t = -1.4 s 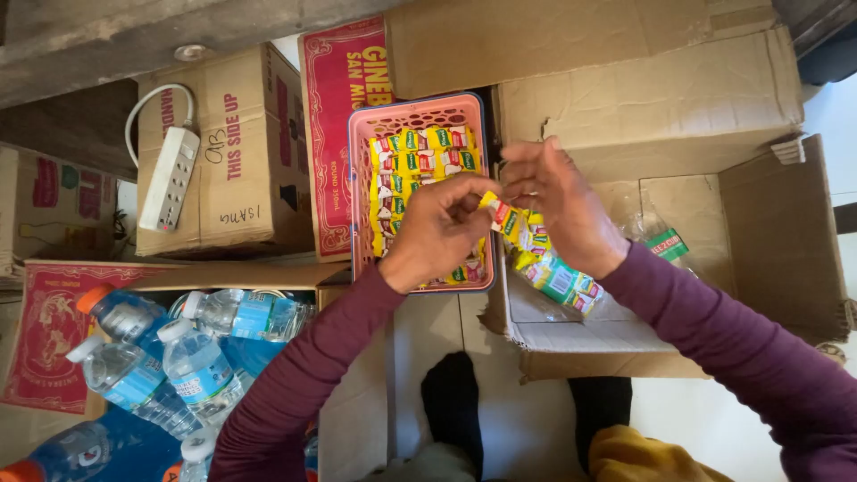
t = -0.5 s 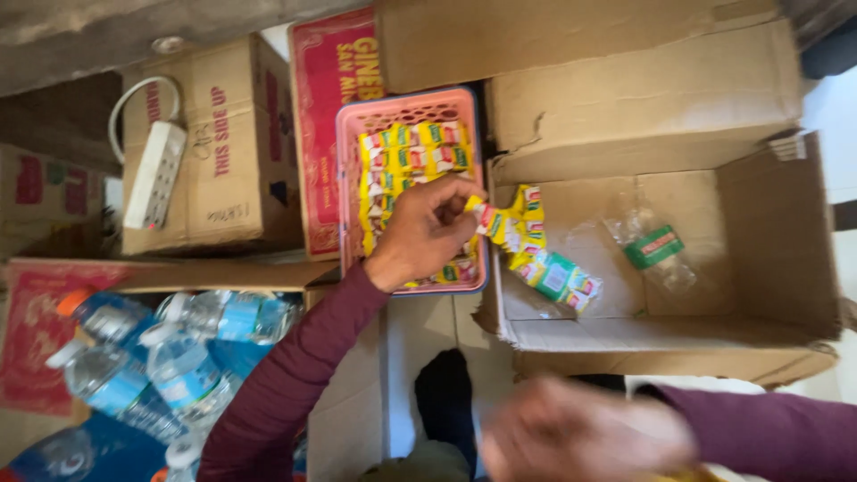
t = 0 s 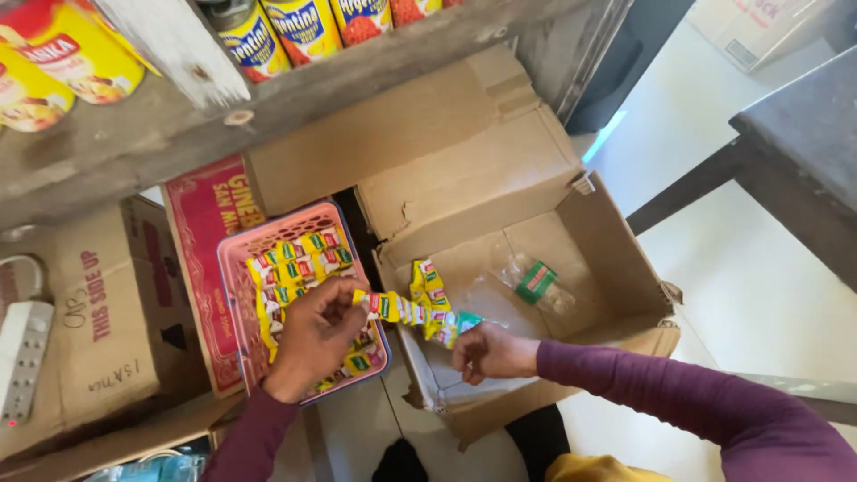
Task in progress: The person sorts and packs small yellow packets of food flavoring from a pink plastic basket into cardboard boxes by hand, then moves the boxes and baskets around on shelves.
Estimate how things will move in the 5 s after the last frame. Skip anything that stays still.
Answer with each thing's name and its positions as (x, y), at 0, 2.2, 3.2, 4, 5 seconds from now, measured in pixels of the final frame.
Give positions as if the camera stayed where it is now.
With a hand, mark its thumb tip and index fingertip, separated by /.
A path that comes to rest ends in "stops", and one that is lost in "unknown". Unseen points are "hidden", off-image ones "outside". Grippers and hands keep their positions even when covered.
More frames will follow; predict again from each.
long strip of yellow flavoring packets: (418, 311) (450, 313) (359, 326) (362, 328) (389, 277)
yellow flavoring packet: hidden hidden (314, 335) (320, 344) (288, 308)
left hand: (363, 309)/(366, 294) (402, 314)/(395, 318) (295, 334)/(303, 325) (321, 333)/(318, 338) (294, 312)/(294, 303)
right hand: (475, 374)/(461, 370) outside (351, 320)/(353, 330) (345, 323)/(354, 327) (374, 259)/(374, 267)

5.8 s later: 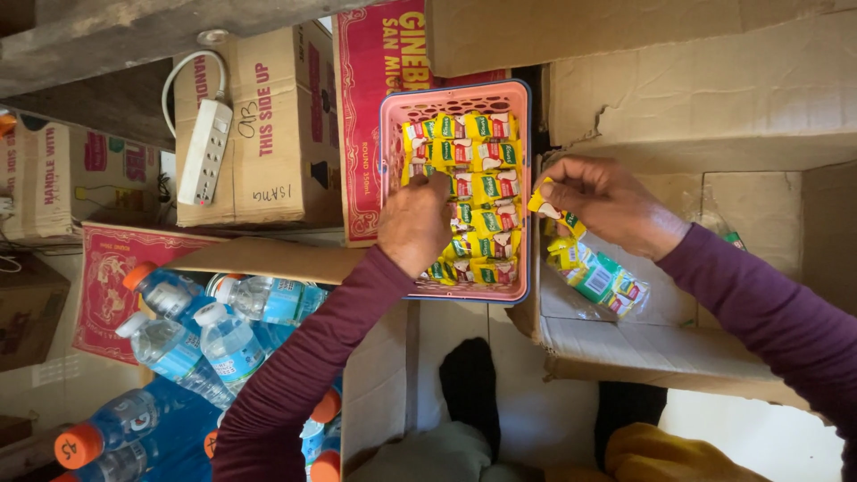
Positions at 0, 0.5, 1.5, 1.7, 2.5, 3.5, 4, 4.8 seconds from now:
long strip of yellow flavoring packets: (557, 217) (561, 220) (508, 193) (496, 194) (542, 195) (548, 205) (529, 222) (529, 242)
yellow flavoring packet: hidden hidden (466, 154) (454, 151) (434, 177) hidden hidden hidden
yellow flavoring packet: hidden hidden hidden hidden hidden (544, 182) (497, 205) (484, 241)
left hand: (448, 210)/(438, 198) (438, 225)/(444, 202) (484, 181)/(464, 172) (457, 179)/(438, 153) (432, 217)/(443, 194) (435, 202)/(448, 184) (503, 212)/(499, 204) (498, 246)/(499, 240)
right hand: (543, 191)/(538, 201) (542, 191)/(537, 202) (486, 194)/(474, 158) (482, 200)/(478, 166) (506, 197)/(505, 177) (553, 213)/(540, 150) (531, 231)/(514, 195) (511, 259)/(514, 258)

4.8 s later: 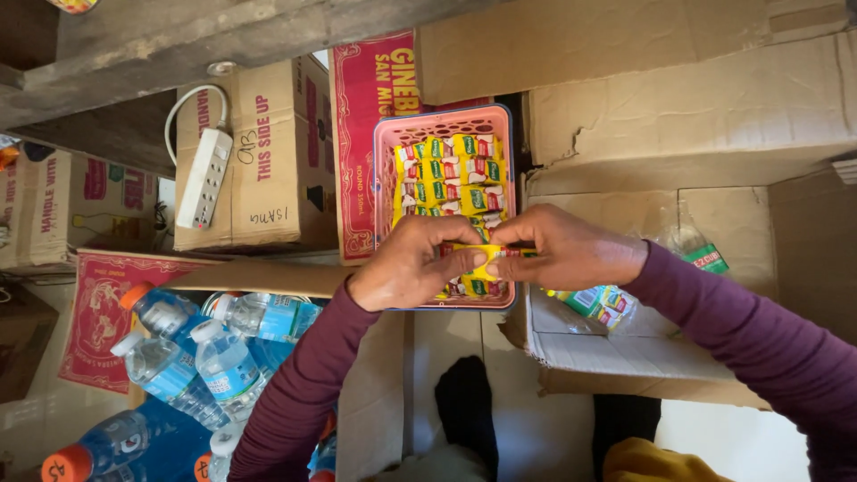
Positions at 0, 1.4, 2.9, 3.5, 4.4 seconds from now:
long strip of yellow flavoring packets: (509, 257) (529, 236) (516, 231) (506, 246) (506, 254)
yellow flavoring packet: (467, 257) (430, 223) hidden hidden hidden
yellow flavoring packet: hidden hidden (480, 214) (470, 243) (455, 258)
left hand: (480, 260)/(481, 255) (420, 233)/(432, 211) (505, 235)/(503, 209) (473, 251)/(480, 220) (469, 261)/(468, 253)
right hand: (493, 273)/(496, 273) (515, 229)/(520, 238) (491, 220)/(487, 199) (503, 255)/(499, 253) (489, 270)/(486, 267)

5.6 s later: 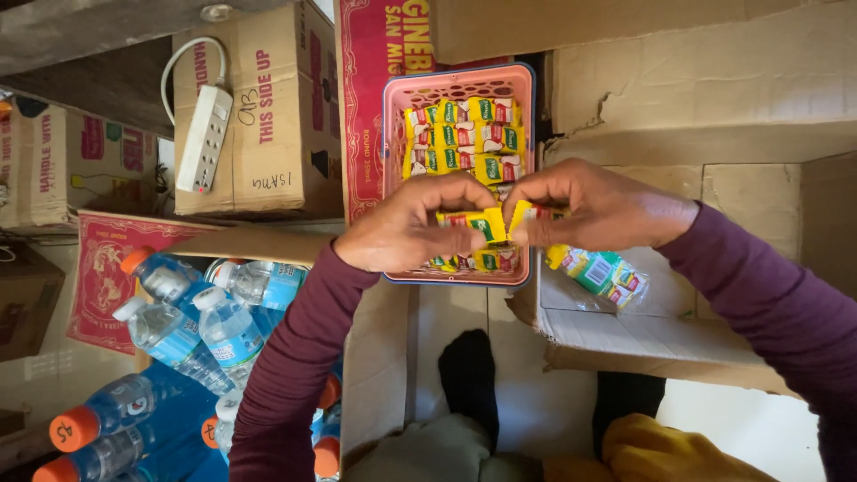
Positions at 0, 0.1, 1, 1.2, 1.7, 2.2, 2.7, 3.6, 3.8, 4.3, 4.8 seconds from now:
long strip of yellow flavoring packets: (530, 218) (534, 220) (559, 200) (560, 202) (561, 205) (559, 202) (531, 188) (537, 230) (536, 226) (587, 180) (584, 184)
yellow flavoring packet: (473, 225) (477, 228) (448, 210) (445, 220) (440, 210) hidden hidden hidden hidden hidden hidden
yellow flavoring packet: hidden hidden hidden hidden hidden hidden (480, 176) (480, 205) (474, 203) (460, 203) (490, 210)
left hand: (484, 239)/(494, 220) (486, 246)/(495, 221) (455, 220)/(451, 206) (453, 231)/(457, 211) (449, 226)/(446, 217) (456, 214)/(451, 197) (503, 200)/(506, 177) (494, 221)/(494, 211) (498, 219)/(497, 211) (455, 214)/(469, 194) (476, 222)/(485, 194)
right hand: (513, 238)/(517, 239) (513, 244)/(514, 240) (540, 205)/(533, 205) (542, 210)/(537, 208) (541, 212)/(536, 211) (541, 179)/(536, 181) (500, 214)/(493, 145) (507, 218)/(507, 213) (508, 210)/(510, 208) (583, 143)/(579, 152) (571, 153)/(569, 158)

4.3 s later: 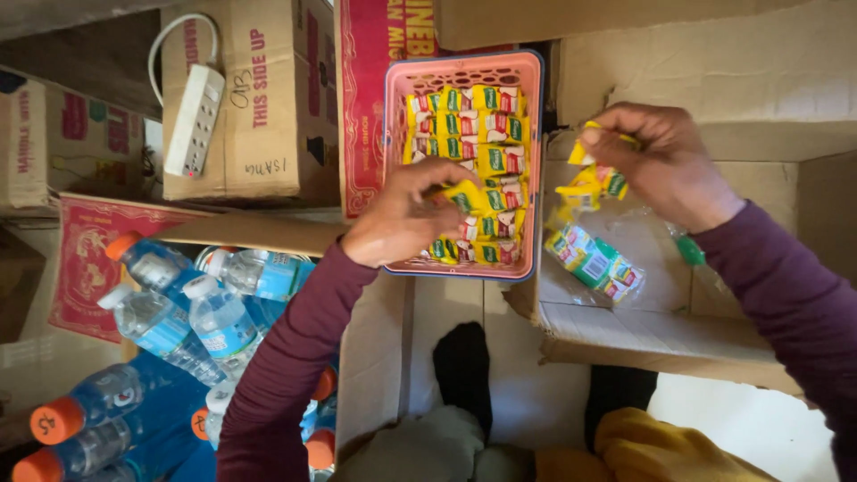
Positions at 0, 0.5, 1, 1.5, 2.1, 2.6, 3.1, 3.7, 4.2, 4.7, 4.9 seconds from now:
long strip of yellow flavoring packets: (592, 177) (587, 182) (577, 186) (570, 189) (570, 191) (566, 191) (567, 186) (523, 260) (514, 209) (553, 187) (609, 197)
yellow flavoring packet: (465, 198) (494, 205) (488, 214) (478, 217) (472, 214) hidden hidden hidden hidden hidden hidden
short strip of yellow flavoring packets: hidden hidden hidden hidden hidden hidden hidden (662, 158) (762, 290) outside hidden
left hand: (460, 209)/(474, 189) (480, 217)/(489, 189) (481, 214)/(470, 208) (487, 225)/(491, 209) (502, 239)/(489, 229) (473, 202)/(478, 197) (521, 203)/(516, 160) (572, 323)/(558, 300) (515, 300)/(535, 283) (591, 239)/(574, 210) (689, 220)/(670, 157)
right hand: (588, 140)/(585, 148) (576, 149)/(573, 155) (566, 157)/(566, 160) (563, 161)/(561, 167) (562, 161)/(557, 166) (561, 164)/(557, 169) (570, 176)/(570, 170) (750, 127)/(733, 119) (750, 163)/(686, 196) unknown

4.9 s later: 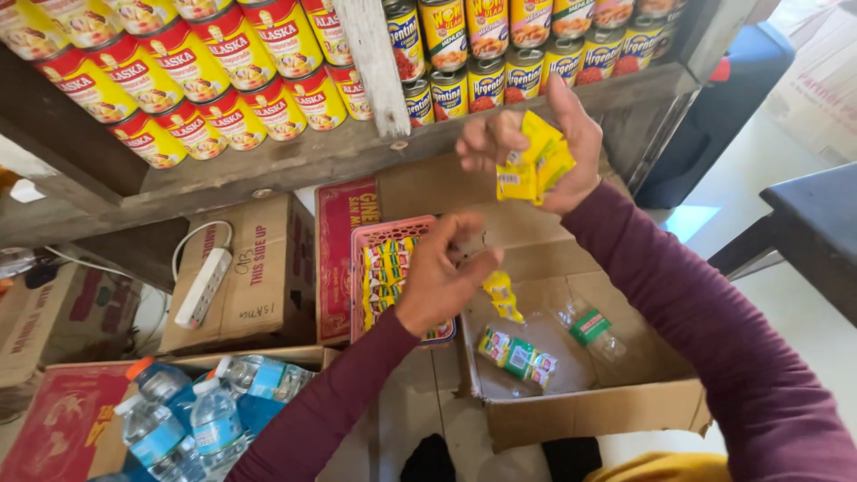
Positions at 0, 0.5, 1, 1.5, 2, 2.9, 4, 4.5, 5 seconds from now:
short strip of yellow flavoring packets: (534, 161) (467, 207) (443, 243) (430, 252) (428, 258) (475, 263) (433, 278) (419, 313) (418, 320)
yellow flavoring packet: hidden hidden hidden hidden (409, 256) (394, 248) (396, 336) (399, 358) (400, 360)
left hand: (494, 251)/(481, 232) (455, 219)/(445, 197) (423, 253)/(427, 222) (419, 254)/(411, 236) (414, 258)/(415, 246) (388, 257)/(385, 242) (383, 340)/(398, 333) (386, 365)/(385, 369) (384, 367)/(382, 371)
right hand: (558, 76)/(526, 152) (462, 213)/(464, 194) (448, 244)/(433, 224) (426, 241)/(425, 230) (431, 251)/(425, 241) (457, 239)/(440, 257) (447, 272)/(450, 275) (434, 304)/(441, 302) (432, 311)/(442, 310)

